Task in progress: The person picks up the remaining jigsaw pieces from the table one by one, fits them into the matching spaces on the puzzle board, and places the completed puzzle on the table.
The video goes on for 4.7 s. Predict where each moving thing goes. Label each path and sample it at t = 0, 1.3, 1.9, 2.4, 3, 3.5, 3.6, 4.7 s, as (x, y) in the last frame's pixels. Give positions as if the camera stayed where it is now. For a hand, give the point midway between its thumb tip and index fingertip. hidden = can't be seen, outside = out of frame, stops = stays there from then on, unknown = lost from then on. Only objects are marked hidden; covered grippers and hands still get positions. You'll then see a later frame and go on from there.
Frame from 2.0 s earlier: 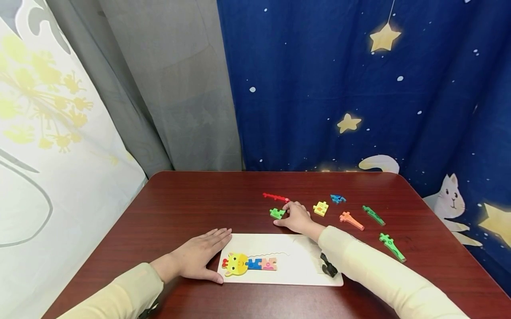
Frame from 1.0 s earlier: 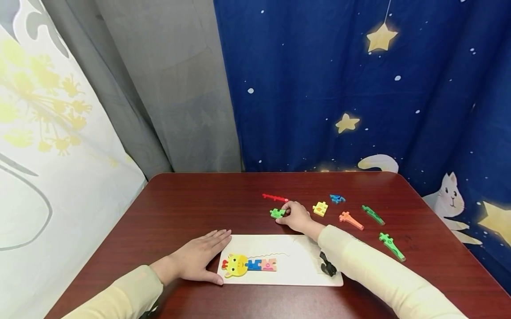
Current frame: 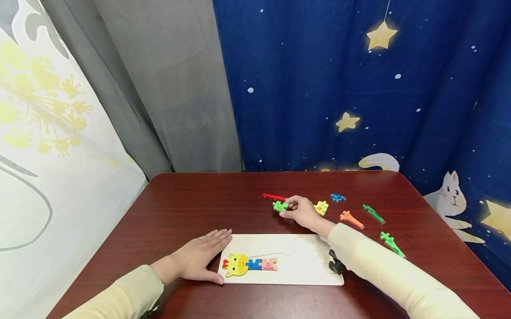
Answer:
small light green puzzle piece: (280, 206) (284, 206) (286, 212) (287, 219) (285, 231) (285, 240) (284, 242) (283, 256)
right hand: (279, 209) (283, 210) (285, 216) (285, 223) (285, 235) (283, 244) (283, 246) (281, 260)

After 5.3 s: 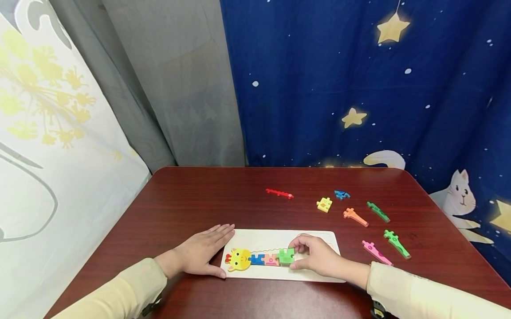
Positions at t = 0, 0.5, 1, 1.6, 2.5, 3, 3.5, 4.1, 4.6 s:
right hand: (285, 261) (284, 263) (284, 263) (285, 264) (284, 265) (285, 265) (285, 264) (285, 258) (284, 245)

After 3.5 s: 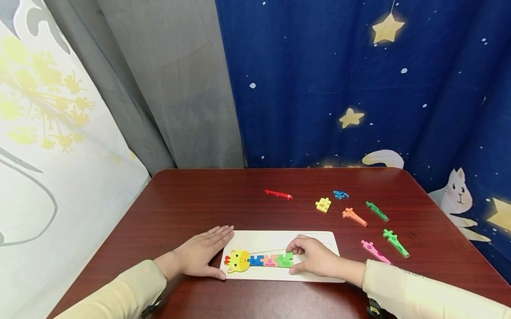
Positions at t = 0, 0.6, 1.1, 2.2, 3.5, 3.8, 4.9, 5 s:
right hand: (284, 265) (284, 259) (283, 246) (284, 212) (284, 194) (284, 194) (283, 199) (283, 199)

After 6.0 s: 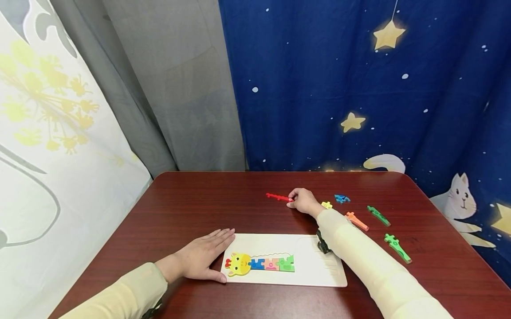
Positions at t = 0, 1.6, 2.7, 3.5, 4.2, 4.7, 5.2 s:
long red puzzle piece: (279, 198) (281, 197) (280, 193) (280, 193) (276, 198) (277, 203) (277, 210)
right hand: (284, 202) (285, 201) (285, 198) (285, 199) (282, 203) (283, 208) (284, 216)

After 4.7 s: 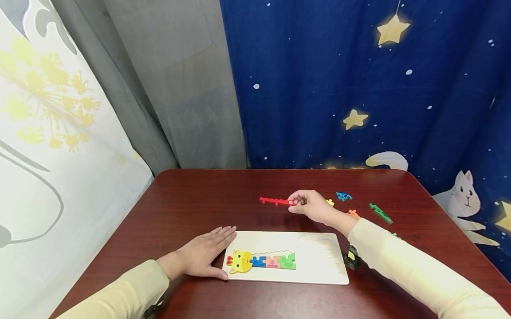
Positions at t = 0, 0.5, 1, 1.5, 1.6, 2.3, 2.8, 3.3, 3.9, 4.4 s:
long red puzzle piece: (278, 201) (278, 208) (277, 217) (276, 224) (276, 226) (272, 237) (272, 244) (271, 248) (271, 251) (272, 253)
right hand: (284, 206) (286, 214) (286, 223) (285, 230) (284, 232) (281, 242) (280, 249) (279, 252) stops

